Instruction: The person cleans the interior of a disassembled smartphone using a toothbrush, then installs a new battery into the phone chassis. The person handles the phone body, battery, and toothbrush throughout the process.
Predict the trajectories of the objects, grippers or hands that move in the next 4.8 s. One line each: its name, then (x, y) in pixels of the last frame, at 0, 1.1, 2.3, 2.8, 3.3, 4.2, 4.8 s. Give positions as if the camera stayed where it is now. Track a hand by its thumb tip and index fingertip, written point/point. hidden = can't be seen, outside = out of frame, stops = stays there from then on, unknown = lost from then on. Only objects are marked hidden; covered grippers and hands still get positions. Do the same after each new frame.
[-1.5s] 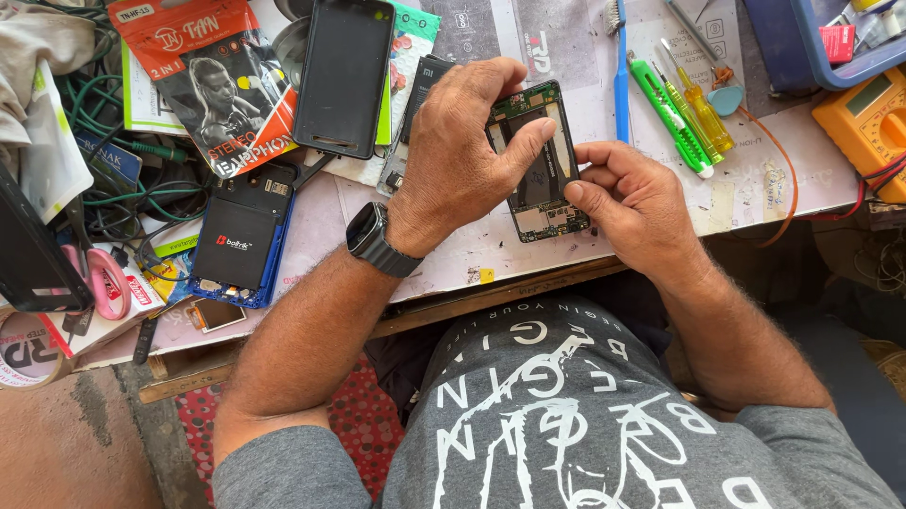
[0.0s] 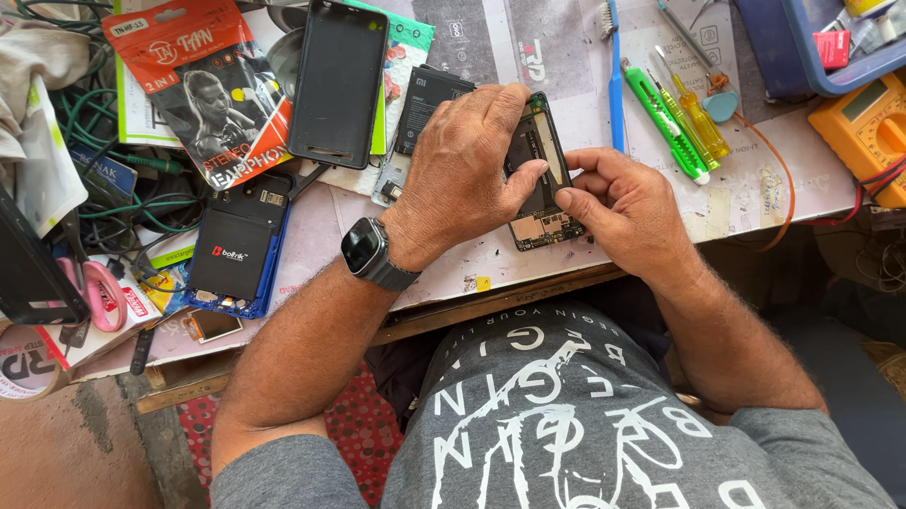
opened smartphone chassis with exposed circuit boards: (539, 173) (535, 172) (540, 174) (542, 182) (541, 190) (546, 169) (559, 152)
left hand: (535, 167)/(524, 93) (536, 169)/(522, 90) (536, 172)/(523, 95) (536, 172)/(527, 99) (531, 166)/(526, 111) (547, 165)/(541, 100) (530, 157)/(543, 93)
right hand: (561, 196)/(557, 163) (560, 193)/(555, 163) (563, 193)/(562, 161) (560, 194)/(562, 160) (561, 195)/(561, 160) (586, 183)/(589, 140) (600, 168)/(609, 128)

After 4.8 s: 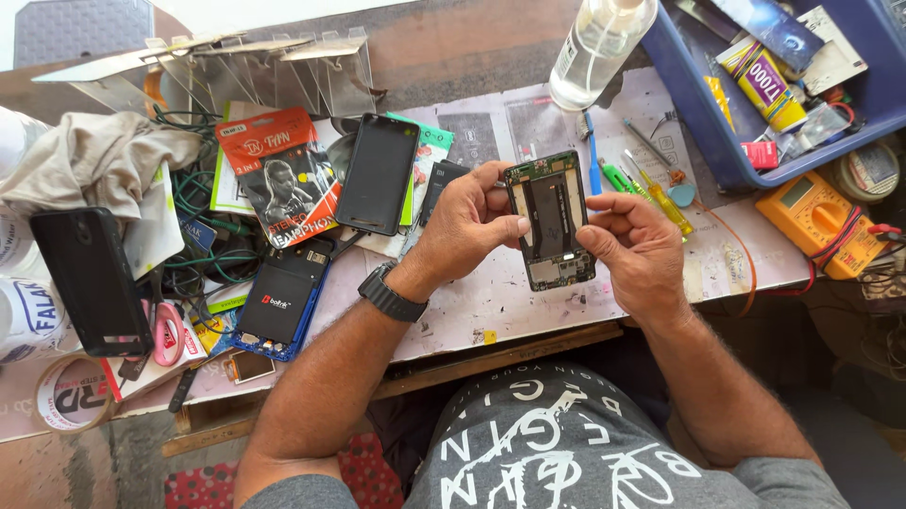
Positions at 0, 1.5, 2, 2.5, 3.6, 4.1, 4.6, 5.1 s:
opened smartphone chassis with exposed circuit boards: (549, 221) (525, 213) (517, 220) (507, 221) (524, 290) (542, 292) (537, 303) (537, 278)
blue toothbrush: (593, 160) (593, 160) (593, 160) (593, 160) (614, 201) (656, 189) (662, 226) (610, 217)
left hand: (525, 223)/(534, 176) (533, 217)/(541, 213) (521, 208)/(542, 207) (510, 208)/(529, 191) (525, 283)/(543, 268) (544, 298)/(559, 264) (534, 308)/(560, 268) (535, 284)/(558, 243)
right hand: (584, 234)/(589, 203) (562, 276)/(558, 219) (639, 203)/(650, 189) (638, 216)/(648, 208) (658, 241)/(649, 212) (698, 224)/(699, 211) (677, 254)/(669, 246) (630, 235)/(623, 216)

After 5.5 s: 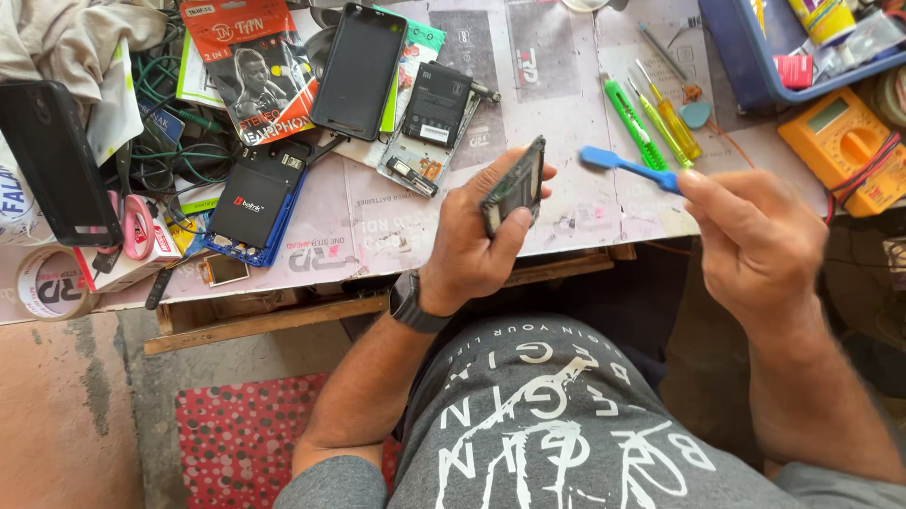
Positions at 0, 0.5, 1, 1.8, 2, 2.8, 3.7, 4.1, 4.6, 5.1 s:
opened smartphone chassis with exposed circuit boards: (515, 187) (530, 203) (537, 202) (531, 201) (534, 202) (518, 177) (477, 182) (480, 180) (522, 195) (541, 194)
blue toothbrush: (670, 180) (651, 208) (637, 215) (636, 218) (635, 218) (602, 207) (554, 245) (579, 253) (591, 130) (587, 144)
left hand: (519, 213)/(526, 149) (523, 217)/(533, 162) (526, 222)/(538, 161) (526, 215)/(533, 161) (526, 222)/(534, 163) (522, 200)/(523, 139) (409, 165)/(508, 148) (403, 157)/(505, 148) (529, 172)/(515, 146) (553, 184)/(521, 163)
right hand: (684, 193)/(687, 176) (679, 214)/(672, 198) (671, 218)/(656, 200) (681, 210)/(662, 198) (674, 216)/(660, 202) (634, 192)/(620, 185) (588, 242)/(574, 238) (609, 250)/(599, 245) (601, 155)/(606, 136) (546, 215)/(570, 187)

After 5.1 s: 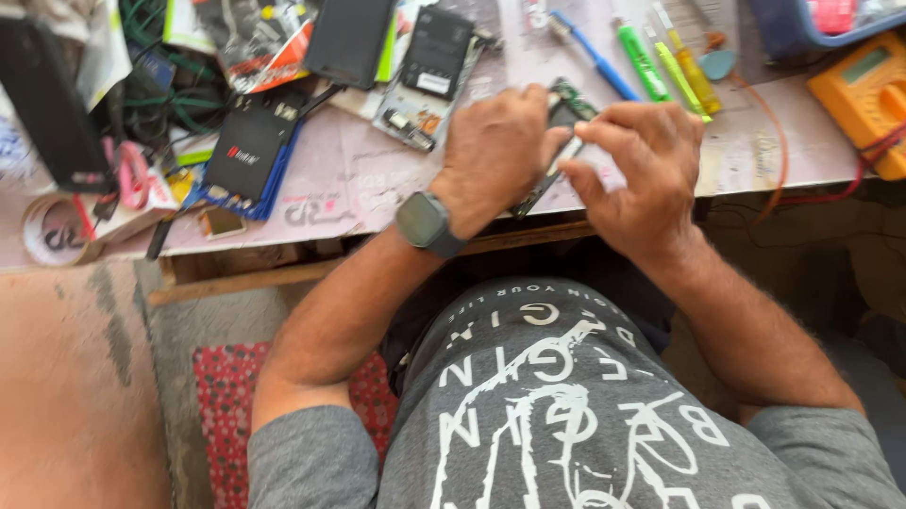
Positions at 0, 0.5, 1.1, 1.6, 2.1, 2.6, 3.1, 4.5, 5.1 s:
opened smartphone chassis with exposed circuit boards: (552, 144) (534, 159) (534, 159) (534, 159) (534, 159) (531, 153) (557, 157) (557, 131) (547, 122)
left hand: (568, 134)/(534, 111) (563, 80)/(548, 60) (570, 89)/(552, 71) (490, 121)/(480, 118) (517, 235)/(486, 149) (515, 223)/(489, 150) (506, 221)/(485, 146) (539, 154)/(540, 108) (533, 149)/(524, 97)
right hand: (555, 166)/(583, 134) (463, 256)/(504, 203) (466, 257)/(507, 206) (583, 188)/(635, 144) (574, 170)/(525, 109) (576, 166)/(525, 114) (586, 174)/(567, 130) (586, 159)/(574, 130) (602, 163)/(589, 138)

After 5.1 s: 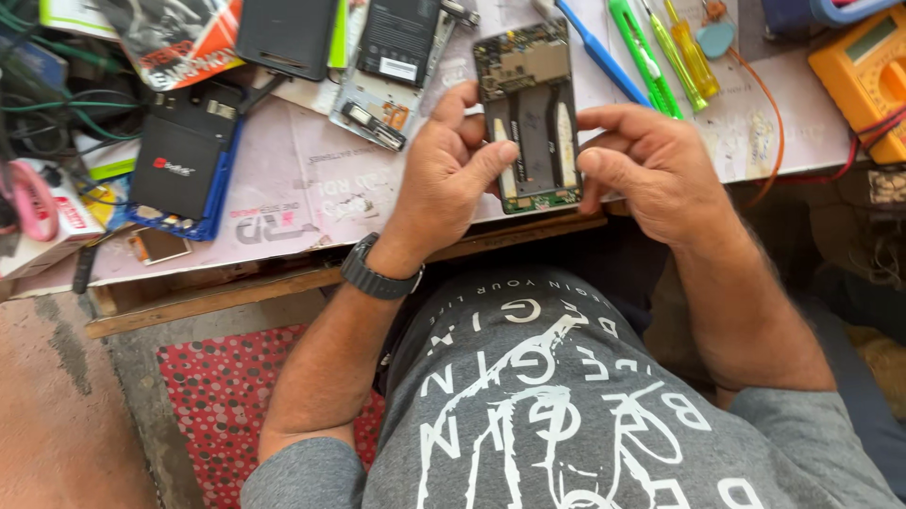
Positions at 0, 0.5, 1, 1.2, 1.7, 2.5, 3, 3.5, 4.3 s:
right hand: (589, 158)/(574, 128) (575, 182)/(550, 139) (567, 185)/(552, 144) (566, 184)/(551, 144) (562, 185)/(551, 141) (564, 181)/(552, 139) (567, 184)/(553, 140) (572, 180)/(557, 143) (581, 170)/(561, 158)

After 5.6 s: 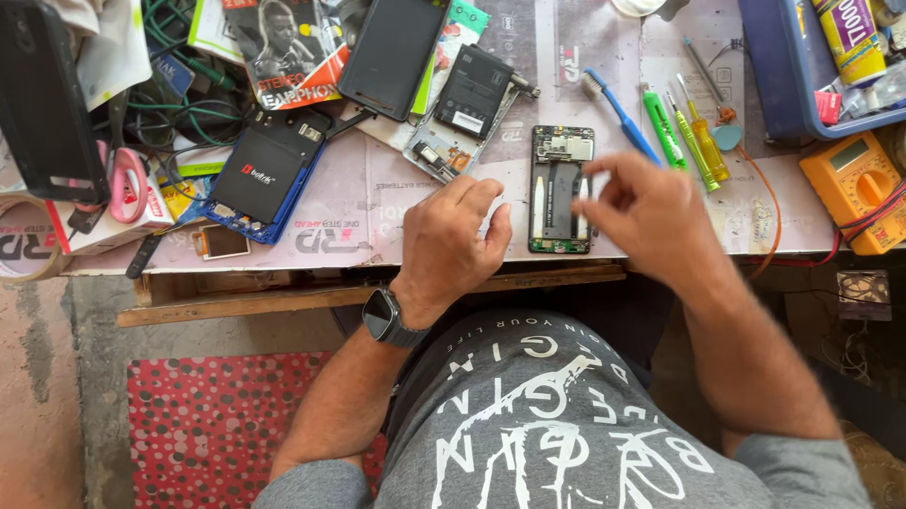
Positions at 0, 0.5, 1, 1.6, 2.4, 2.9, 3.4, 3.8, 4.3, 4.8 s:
black rectangular phone battery: (473, 92) (483, 99) (481, 94) (486, 196) (500, 217) (480, 200) (471, 196) (476, 191) (477, 194) (477, 198)
left hand: (503, 209)/(498, 189) (509, 209)/(498, 187) (502, 206)/(495, 186) (448, 206)/(500, 141) (429, 196)/(528, 177) (404, 194)/(502, 163) (396, 197)/(486, 155) (401, 185)/(492, 157) (407, 183)/(497, 160) (409, 190)/(499, 160)
right hand: (579, 206)/(593, 175) (476, 141)/(523, 70) (501, 83)/(519, 74) (479, 250)/(495, 225) (485, 303)/(486, 188) (521, 289)/(525, 232) (531, 280)/(543, 207) (529, 294)/(535, 218) (528, 289)/(545, 201) (545, 248)/(591, 206)

